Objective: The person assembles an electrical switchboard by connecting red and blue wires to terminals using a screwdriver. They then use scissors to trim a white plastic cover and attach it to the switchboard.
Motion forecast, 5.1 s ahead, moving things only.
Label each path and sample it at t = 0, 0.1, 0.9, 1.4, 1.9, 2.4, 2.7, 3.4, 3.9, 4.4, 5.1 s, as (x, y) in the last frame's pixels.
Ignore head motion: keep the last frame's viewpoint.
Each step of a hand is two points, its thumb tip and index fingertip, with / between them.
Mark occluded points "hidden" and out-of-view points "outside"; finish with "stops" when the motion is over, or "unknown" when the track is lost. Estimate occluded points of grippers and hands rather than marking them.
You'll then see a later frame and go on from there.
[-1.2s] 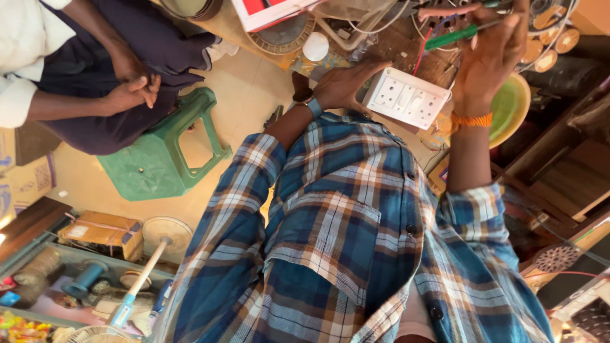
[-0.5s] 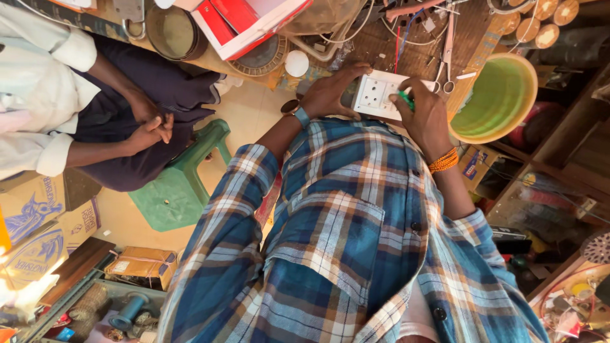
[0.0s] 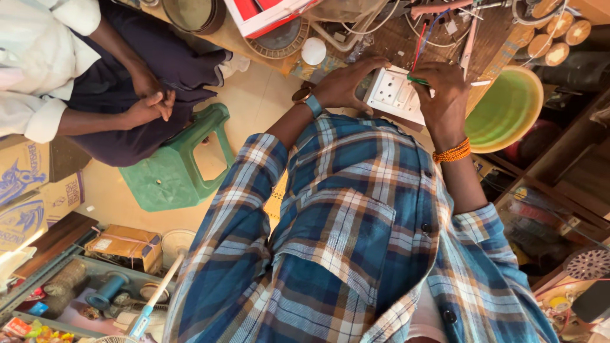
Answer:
white switchboard box: (402, 96) (402, 97) (402, 99) (403, 96) (401, 95) (402, 94) (409, 91) (412, 88) stops
green-handled screwdriver: (413, 78) (414, 78) (404, 73) (399, 71) (400, 71) (401, 70) (409, 65) (412, 59) (411, 61) (407, 63) (420, 64)
left hand: (371, 116)/(385, 62) (372, 116)/(386, 61) (369, 115)/(386, 64) (371, 115)/(386, 63) (374, 115)/(381, 56) (381, 117)/(385, 55) (383, 120)/(386, 57) (394, 117)/(392, 51) (389, 116)/(390, 52) stops
right hand: (414, 83)/(414, 74) (415, 82)/(414, 73) (415, 79)/(408, 76) (396, 75)/(395, 49) (389, 76)/(392, 61) (397, 72)/(401, 59) (398, 76)/(407, 55) (400, 67)/(408, 46) (401, 67)/(409, 49) (399, 70)/(410, 45) (403, 62)/(423, 45)

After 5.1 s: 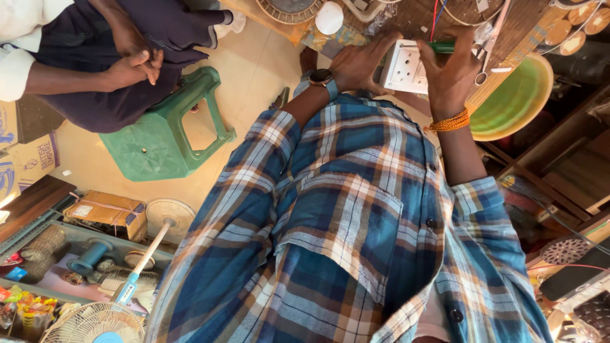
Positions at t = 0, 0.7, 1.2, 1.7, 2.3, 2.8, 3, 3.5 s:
white switchboard box: (421, 69) (428, 70) (425, 71) (425, 72) (406, 68) (399, 63) (399, 64) (406, 66)
green-handled screwdriver: (437, 47) (449, 69) (518, 73) hidden hidden (485, 98) (445, 111) (433, 103)
left hand: (392, 99)/(403, 27) (394, 99)/(404, 31) (383, 90)/(394, 26) (410, 78)/(419, 59) (404, 105)/(440, 51) (393, 98)/(429, 43) (392, 86)/(431, 40) (402, 71)/(438, 42)
right hand: (418, 43)/(443, 25) (443, 71)/(454, 59) (524, 64)/(558, 40) (465, 2)/outside (459, 11)/outside (474, 85)/(480, 76) (437, 102)/(446, 98) (432, 99)/(439, 100)

